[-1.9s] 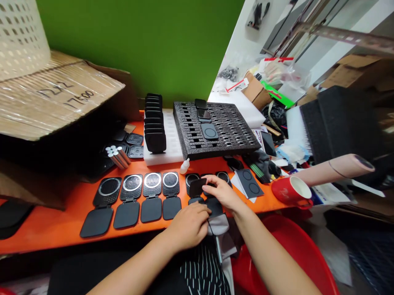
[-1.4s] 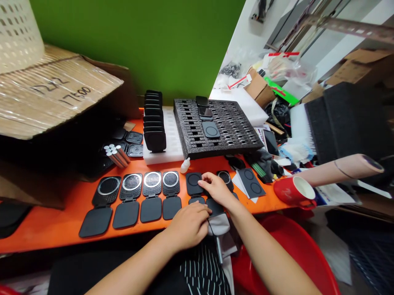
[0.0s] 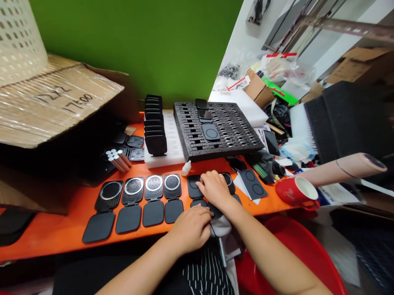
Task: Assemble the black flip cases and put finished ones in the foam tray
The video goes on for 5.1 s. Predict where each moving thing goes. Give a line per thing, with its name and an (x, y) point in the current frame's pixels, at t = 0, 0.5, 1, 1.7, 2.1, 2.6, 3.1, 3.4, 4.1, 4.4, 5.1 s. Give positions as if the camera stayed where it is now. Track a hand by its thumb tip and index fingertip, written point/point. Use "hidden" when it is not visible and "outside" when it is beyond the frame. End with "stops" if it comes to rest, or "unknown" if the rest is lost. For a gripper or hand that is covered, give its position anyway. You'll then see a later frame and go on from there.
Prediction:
white backing sheet: (220, 225) (221, 222) (219, 222) hidden hidden hidden (273, 272) (273, 272) (273, 272) (273, 272) hidden
white backing sheet with black border: (252, 184) (252, 184) (252, 184) (252, 184) (252, 184) (252, 184) (252, 184) (251, 182) (218, 207) (212, 211) (222, 245)
black adhesive pad with ring: (257, 190) (257, 190) (257, 190) (257, 190) (257, 190) (257, 190) (257, 190) (255, 188) (230, 211) (224, 214) (228, 219)
black adhesive pad with ring: (249, 176) (249, 176) (249, 176) (249, 176) (249, 176) (249, 176) (249, 176) (249, 176) (207, 197) (204, 201) (212, 229)
left hand: (207, 227)/(216, 223) (207, 225)/(216, 223) (208, 225)/(217, 223) (208, 219)/(205, 211) (204, 231)/(200, 220) unknown
right hand: (198, 183)/(201, 184) (199, 181)/(201, 183) (211, 176)/(209, 179) (233, 246)/(234, 242) unknown

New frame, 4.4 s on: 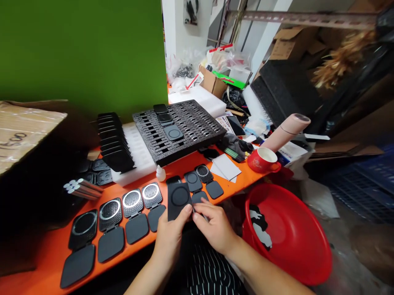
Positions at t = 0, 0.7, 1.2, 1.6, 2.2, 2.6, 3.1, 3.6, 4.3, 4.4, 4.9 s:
white backing sheet with black border: (188, 203) (202, 230) (213, 205) (214, 203) (219, 201) (219, 201) (219, 200) (219, 200) (219, 200) (219, 198) (201, 226)
black adhesive pad with ring: (199, 202) (205, 205) (219, 168) (213, 166) (205, 172) stops
black adhesive pad with ring: (179, 197) (190, 220) (208, 202) (212, 196) (220, 199) (220, 199) (220, 199) (220, 199) (220, 199) (220, 196) (195, 211)
left hand: (191, 205)/(189, 205) (196, 228)/(199, 220) (209, 207)/(212, 198) (206, 203)/(208, 197) (207, 207)/(215, 201) (209, 204)/(215, 200) (208, 205)/(215, 200) (208, 206)/(215, 200) (209, 204)/(216, 197) (210, 202)/(216, 196) (199, 218)/(197, 223)
right hand: (193, 215)/(184, 218) (209, 204)/(207, 204) (222, 172)/(224, 174) (217, 168)/(219, 171) (210, 170)/(212, 171) (210, 170)/(212, 171) (210, 171)/(211, 172) (210, 170)/(211, 172) (207, 161)/(209, 162) (212, 157)/(211, 159) (199, 214)/(192, 214)

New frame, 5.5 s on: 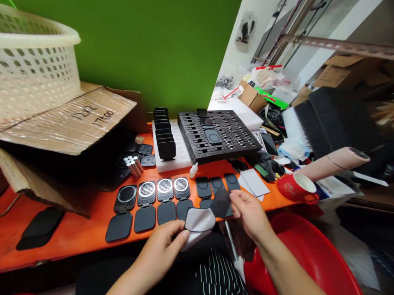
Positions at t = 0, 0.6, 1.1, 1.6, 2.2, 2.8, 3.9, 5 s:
white backing sheet with black border: (198, 225) (200, 219) (201, 218) (201, 217) (201, 217) (201, 217) (200, 221) (201, 217)
black adhesive pad with ring: (221, 203) (198, 196) (184, 187) stops
small white glue bottle: (194, 170) (194, 170) (194, 170) (194, 170) (194, 170) (194, 170) (194, 170) (235, 166)
left hand: (189, 231)/(187, 242) (190, 221)/(193, 223) (189, 220)/(193, 219) stops
right hand: (230, 195)/(226, 201) (204, 191)/(205, 188) (188, 186)/(192, 184) (185, 185)/(188, 184) (185, 185)/(188, 184) (185, 186)/(185, 186) (221, 176)/(220, 174) (239, 159)/(241, 161)

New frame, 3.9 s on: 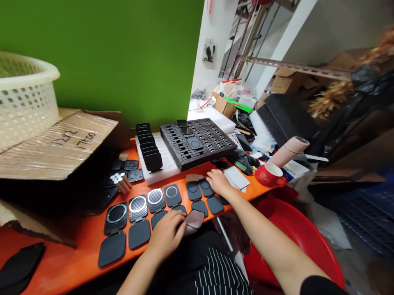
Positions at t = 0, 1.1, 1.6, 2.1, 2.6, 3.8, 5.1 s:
white backing sheet with black border: (193, 221) (194, 218) (248, 205) hidden hidden hidden hidden
small white glue bottle: (195, 177) (217, 166) stops
white backing sheet with black border: (237, 178) (237, 178) (237, 178) (237, 178) (237, 178) (246, 174) (146, 242)
left hand: (184, 222)/(187, 224) (185, 221)/(186, 222) (200, 217)/(202, 210) (192, 218)/(196, 212) (208, 159)/(198, 145) (202, 221)/(204, 212) (142, 238)/(144, 231)
right hand: (207, 178)/(206, 176) (219, 159)/(221, 160) (254, 204)/(249, 203) (237, 201)/(232, 203) (197, 154)/(196, 145) (250, 171)/(248, 170) (191, 196)/(192, 196)

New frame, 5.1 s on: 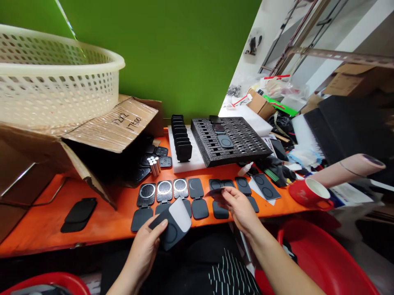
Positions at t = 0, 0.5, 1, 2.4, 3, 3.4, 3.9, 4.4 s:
white backing sheet with black border: (172, 223) (194, 218) (195, 220) (196, 220) (195, 224) (185, 216) (183, 224) (152, 265)
black adhesive pad with ring: (215, 193) (180, 188) (180, 188) (180, 188) (179, 188) (180, 184) stops
black adhesive pad with ring: (169, 232) (186, 228) (186, 228) (187, 227) (186, 230) (180, 225) (183, 222) (203, 204)
left hand: (171, 218)/(171, 212) (185, 223)/(191, 221) (186, 219)/(191, 217) (185, 218)/(189, 217) (185, 219)/(189, 219) (178, 212)/(180, 218) (179, 212)/(186, 219) (174, 226)/(177, 220)
right hand: (220, 193)/(219, 193) (183, 186)/(187, 185) (184, 185)/(187, 186) (184, 184)/(185, 186) (179, 182)/(186, 180) (190, 206)/(186, 206) (186, 216)/(179, 213) (203, 188)/(200, 191)

